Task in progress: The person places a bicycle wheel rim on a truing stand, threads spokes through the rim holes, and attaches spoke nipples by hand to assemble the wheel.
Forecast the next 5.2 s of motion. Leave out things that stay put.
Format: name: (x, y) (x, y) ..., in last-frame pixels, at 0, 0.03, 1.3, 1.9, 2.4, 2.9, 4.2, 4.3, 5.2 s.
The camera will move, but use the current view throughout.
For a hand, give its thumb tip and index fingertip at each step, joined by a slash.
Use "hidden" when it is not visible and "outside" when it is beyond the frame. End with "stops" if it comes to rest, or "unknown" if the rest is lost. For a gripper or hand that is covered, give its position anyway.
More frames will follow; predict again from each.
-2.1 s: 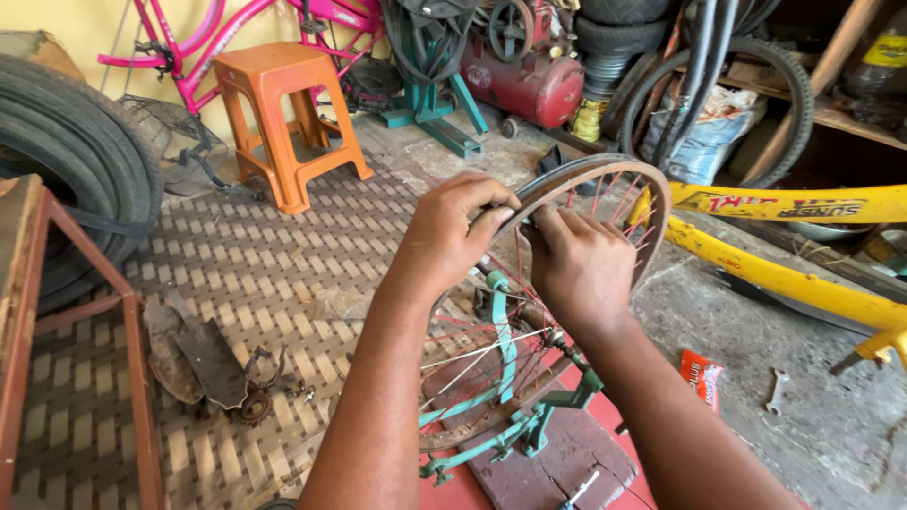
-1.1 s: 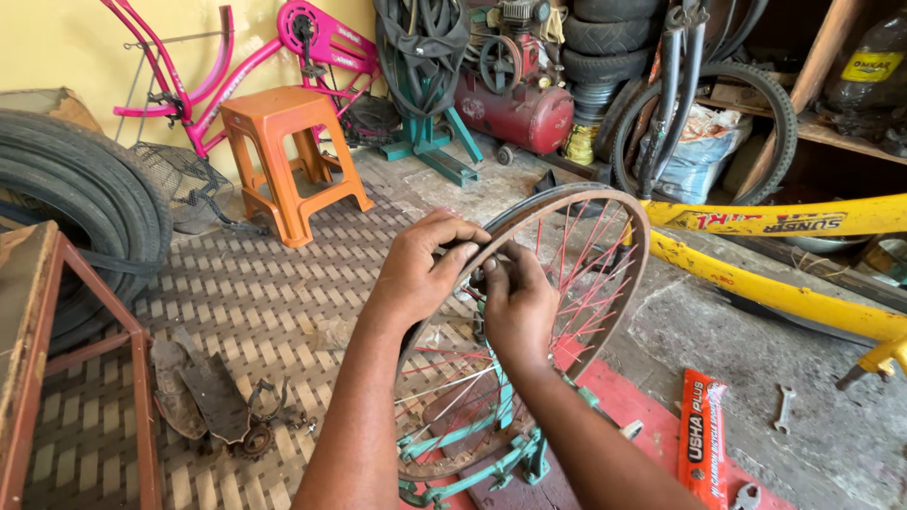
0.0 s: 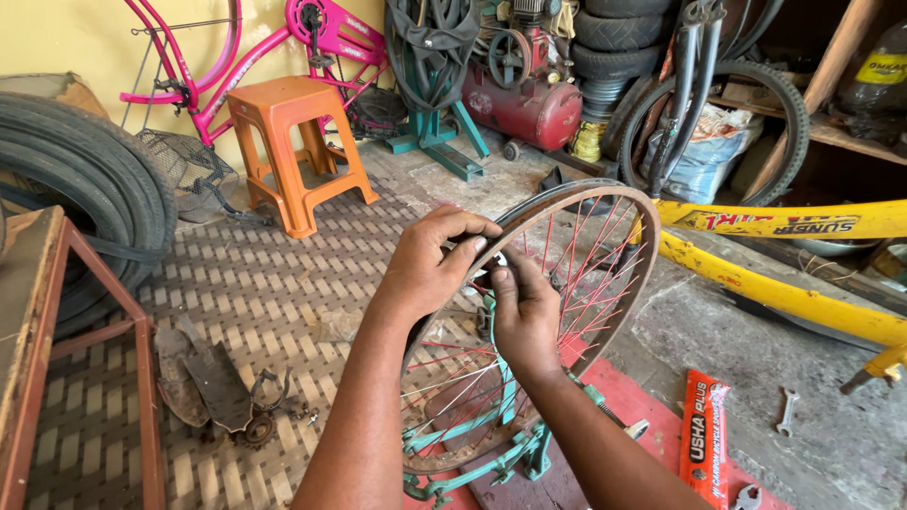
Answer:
rusty bicycle wheel with red spokes: (524, 326) (524, 326) (528, 327) (522, 328) (519, 328) (519, 337) (551, 316) (554, 320) (559, 312)
small round metal spoke key: (499, 259) (502, 258) (499, 268) (498, 269) (505, 263) (576, 256) (712, 209) (693, 213) hidden
left hand: (476, 243)/(492, 231) (477, 243)/(492, 231) (481, 242)/(488, 229) (479, 245)/(487, 234) (492, 239)/(498, 228) (503, 232)/(498, 221) (500, 227)/(486, 224) (507, 255)/(482, 251) (489, 279)/(469, 263)
right hand: (497, 266)/(493, 241) (501, 263)/(498, 241) (494, 269)/(496, 243) (482, 276)/(497, 248) (486, 273)/(495, 254) (542, 246)/(551, 248) (700, 198)/(707, 181) (671, 193)/(670, 174) (629, 291)/(620, 278)

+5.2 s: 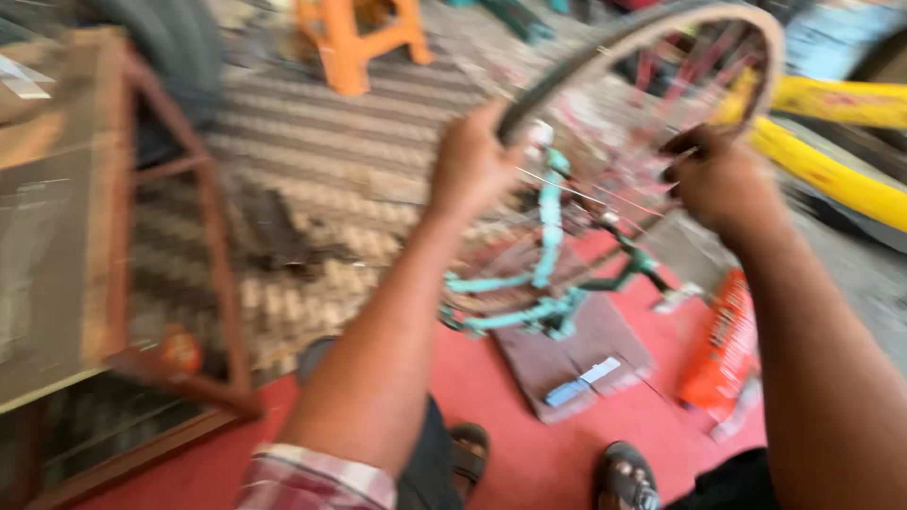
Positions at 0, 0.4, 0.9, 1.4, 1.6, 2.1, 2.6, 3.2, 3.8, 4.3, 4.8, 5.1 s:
rusty bicycle wheel with red spokes: (602, 173) (634, 180) (635, 182) (595, 166) (561, 163) (581, 135) (586, 180) (567, 195) (573, 193) (570, 189) stops
small round metal spoke key: hidden hidden hidden hidden hidden hidden hidden (764, 90) (743, 44) (706, 66) (711, 63) (718, 62)
left hand: (535, 132)/(516, 115) (547, 121)/(517, 121) (584, 137)/(548, 108) (564, 141)/(540, 130) (551, 137)/(535, 102) (541, 122)/(523, 102) (546, 152)/(516, 127) (539, 147)/(518, 100) (482, 232)/(473, 188) (482, 166)/(487, 148) stops
right hand: (683, 167)/(676, 154) (714, 303)/(707, 294) (643, 354)/(629, 351) (490, 365)/(486, 355) (484, 363)/(486, 354) (485, 372)/(483, 363) (555, 336)/(557, 331) (692, 99)/(694, 81) (696, 30)/(699, 15) (657, 57)/(664, 41) (663, 55)/(675, 39) (671, 53)/(679, 39)

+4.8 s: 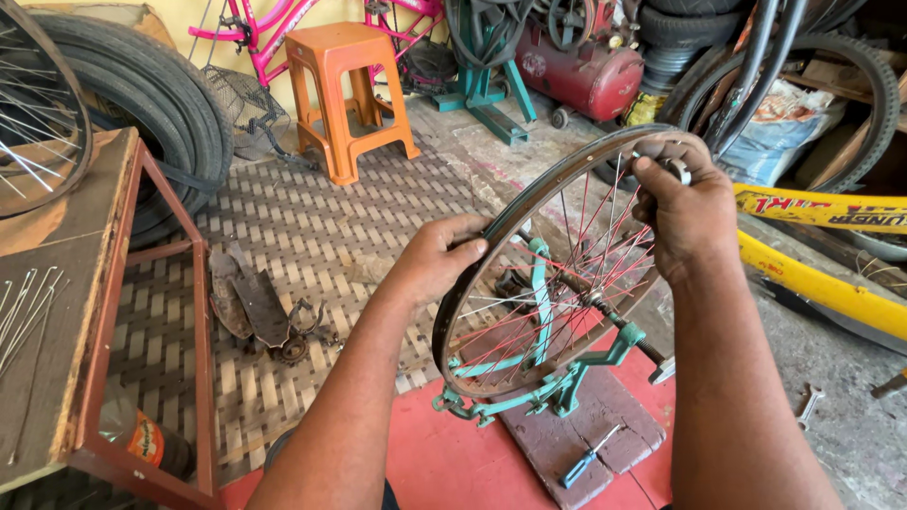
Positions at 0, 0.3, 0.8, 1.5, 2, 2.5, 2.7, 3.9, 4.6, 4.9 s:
small round metal spoke key: (676, 171) (682, 170) (686, 169) (731, 180) (723, 182) (717, 186) (717, 187) (740, 191) (743, 194) (757, 197)
left hand: (484, 248)/(493, 230) (484, 245)/(492, 227) (484, 243)/(493, 241) (457, 232)/(462, 272) (522, 244)/(515, 204) (530, 247)/(524, 216) (530, 253)/(528, 217) (509, 211)/(506, 241) (496, 194)/(505, 227) (518, 250)/(511, 212)
right hand: (638, 163)/(646, 152) (644, 162)/(649, 152) (651, 158)/(655, 148) (702, 158)/(703, 151) (695, 164)/(696, 157) (686, 171)/(686, 165) (684, 172)/(684, 166) (712, 174)/(708, 169) (715, 178)/(713, 173) (728, 178)/(726, 174)

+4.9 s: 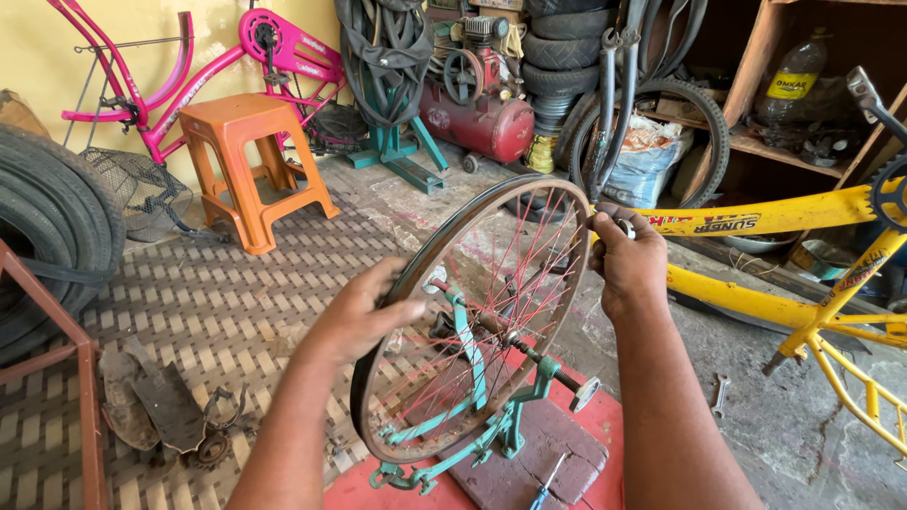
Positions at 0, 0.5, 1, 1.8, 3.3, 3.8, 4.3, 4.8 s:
rusty bicycle wheel with red spokes: (472, 317) (478, 314) (472, 321) (485, 315) (478, 317) (481, 315) (483, 314) (497, 315)
small round metal spoke key: (624, 228) (624, 229) (512, 267) (557, 244) (445, 294) (443, 295) (567, 243) (570, 262)
left hand: (423, 305)/(416, 267) (426, 307)/(421, 265) (391, 410)/(391, 391) (407, 318)/(400, 286) (411, 296)/(404, 284) (414, 294)/(408, 284) (411, 292)/(401, 250) (444, 273)/(449, 223)
right hand: (598, 215)/(596, 210) (600, 219)/(599, 214) (498, 266)/(496, 259) (536, 234)/(530, 233) (445, 308)/(439, 307) (446, 309)/(439, 308) (536, 236)/(533, 231) (546, 258)/(546, 249)

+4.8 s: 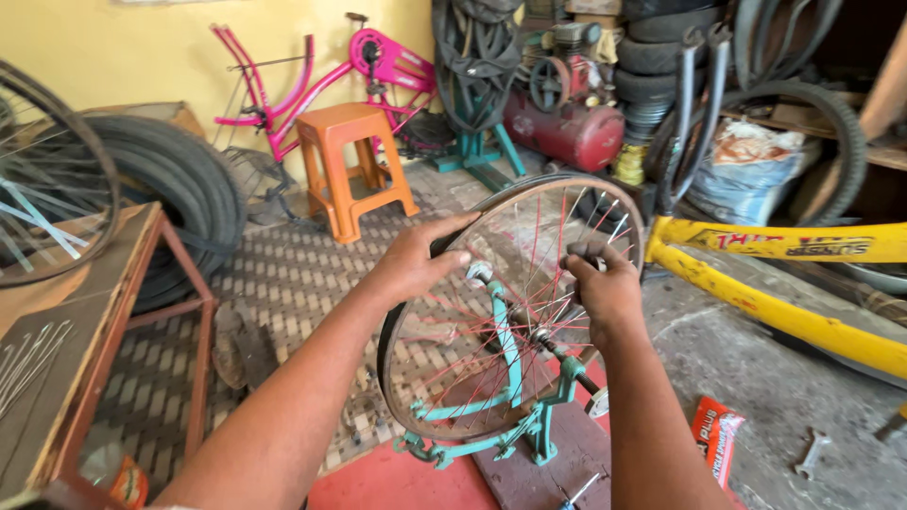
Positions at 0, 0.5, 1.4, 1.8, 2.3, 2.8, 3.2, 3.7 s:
rusty bicycle wheel with red spokes: (510, 306) (525, 290) (526, 290) (528, 284) (528, 285) (529, 281) (541, 283) (536, 284)
small round metal spoke key: (595, 264) (594, 281) (592, 279) (597, 281) (600, 282) (599, 283) (596, 285) (595, 297)
left hand: (462, 261)/(472, 216) (404, 316)/(421, 246) (423, 279)/(430, 243) (405, 353)/(384, 282) (424, 284)/(411, 250) (397, 352)/(391, 333) (428, 320)/(412, 272) (440, 289)/(426, 273)
right hand: (570, 257)/(572, 249) (569, 277)/(573, 269) (569, 275)/(571, 268) (574, 279)/(576, 272) (576, 280)/(579, 273) (574, 281)/(577, 273) (573, 285)/(576, 277) (569, 294)/(570, 285)

